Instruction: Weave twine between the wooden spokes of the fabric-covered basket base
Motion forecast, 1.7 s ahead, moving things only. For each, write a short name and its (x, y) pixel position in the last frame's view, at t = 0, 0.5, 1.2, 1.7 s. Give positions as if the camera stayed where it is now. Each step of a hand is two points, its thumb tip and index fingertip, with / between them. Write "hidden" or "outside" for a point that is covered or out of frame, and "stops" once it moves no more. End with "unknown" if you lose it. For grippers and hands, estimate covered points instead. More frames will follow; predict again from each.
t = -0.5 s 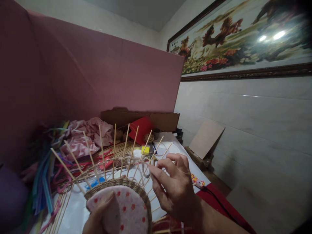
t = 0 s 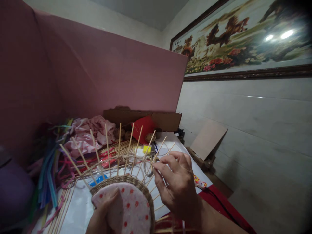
fabric-covered basket base with wooden spokes: (125, 207) (130, 215) (129, 214) (126, 210)
twine strand: (150, 167) (124, 168) (145, 180) (144, 171)
left hand: (124, 191)/(126, 189) (127, 187)/(132, 188) (123, 188)/(125, 184) (122, 185)/(126, 190)
right hand: (157, 170)/(153, 167) (134, 180)/(126, 176) (107, 170)/(86, 170) (140, 147)/(137, 146)

